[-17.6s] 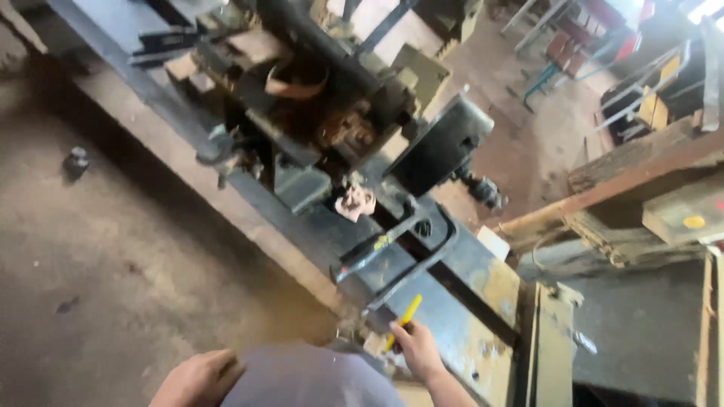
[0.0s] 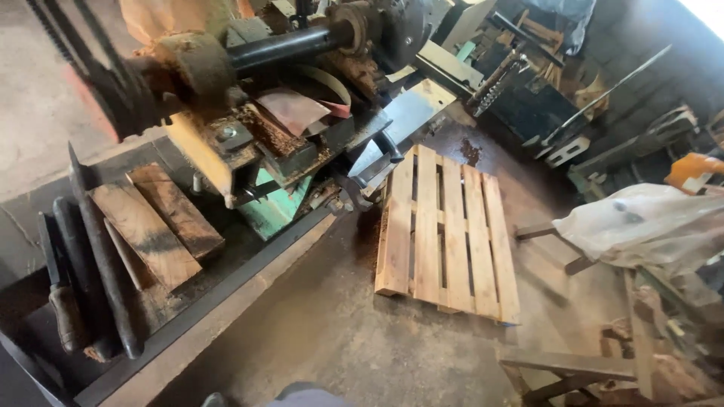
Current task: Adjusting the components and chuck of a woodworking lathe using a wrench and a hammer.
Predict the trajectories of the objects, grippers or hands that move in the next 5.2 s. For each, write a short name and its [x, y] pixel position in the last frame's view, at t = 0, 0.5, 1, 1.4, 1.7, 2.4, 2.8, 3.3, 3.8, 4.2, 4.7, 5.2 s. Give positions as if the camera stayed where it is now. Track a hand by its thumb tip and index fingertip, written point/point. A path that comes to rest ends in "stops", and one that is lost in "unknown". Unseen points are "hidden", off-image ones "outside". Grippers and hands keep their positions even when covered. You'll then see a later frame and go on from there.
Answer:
smartphone in clear case: hidden hidden [348, 339] [481, 335] [498, 354] [453, 349] [449, 341] [451, 331] [450, 338] [461, 336] [450, 329] [449, 332]

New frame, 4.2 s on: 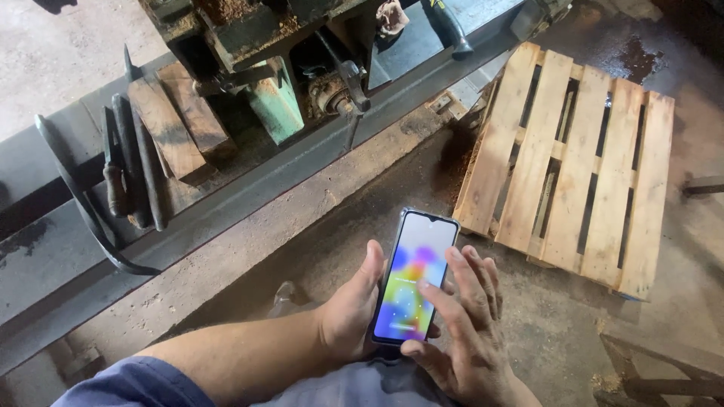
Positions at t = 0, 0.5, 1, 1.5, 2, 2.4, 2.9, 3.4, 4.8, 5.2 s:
left hand: [368, 244]/[456, 263] [369, 237]/[451, 266] [374, 239]/[451, 269] [376, 239]/[447, 258] [369, 237]/[439, 266] [378, 245]/[450, 269] [369, 252]/[451, 272] [379, 259]/[455, 294] [374, 259]/[444, 286] [370, 258]/[447, 289]
right hand: [408, 351]/[424, 287] [398, 359]/[396, 305] [410, 356]/[415, 307] [388, 359]/[394, 299] [411, 351]/[416, 300] [408, 351]/[424, 292] [404, 361]/[462, 293] [407, 368]/[466, 308] [386, 354]/[388, 318] [388, 354]/[422, 309]

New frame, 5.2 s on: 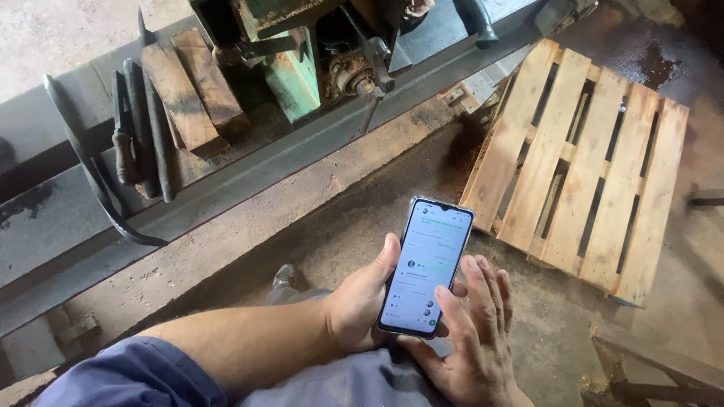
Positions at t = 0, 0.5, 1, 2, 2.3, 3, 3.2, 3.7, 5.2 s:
smartphone in clear case: [425, 268] [429, 267] [436, 274] [432, 291] [430, 294] [428, 292] [427, 292] [425, 295] [427, 282]
left hand: [389, 238]/[464, 276] [392, 238]/[461, 279] [401, 240]/[470, 266] [398, 255]/[468, 287] [396, 258]/[466, 291] [391, 255]/[464, 290] [391, 256]/[461, 285] [387, 259]/[462, 287] [390, 247]/[463, 278]
right hand: [401, 336]/[441, 292] [402, 340]/[450, 291] [432, 349]/[489, 275] [460, 374]/[502, 288] [468, 378]/[514, 293] [463, 376]/[508, 293] [459, 377]/[507, 290] [463, 379]/[506, 293] [462, 363]/[498, 278]

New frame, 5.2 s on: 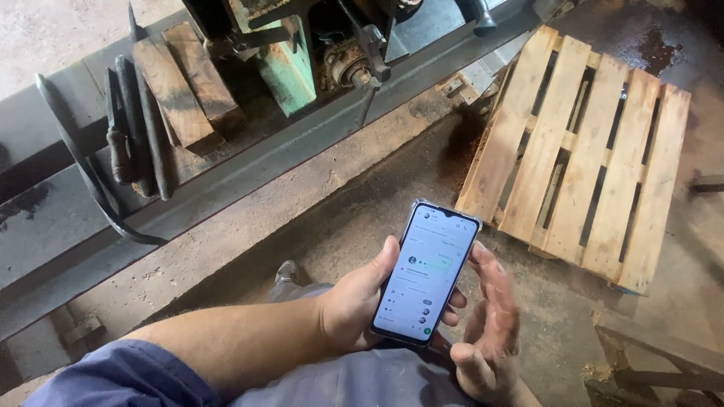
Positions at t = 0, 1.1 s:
smartphone in clear case: [425, 272] [426, 255]
right hand: [462, 353]/[497, 267] [442, 299]/[494, 232]

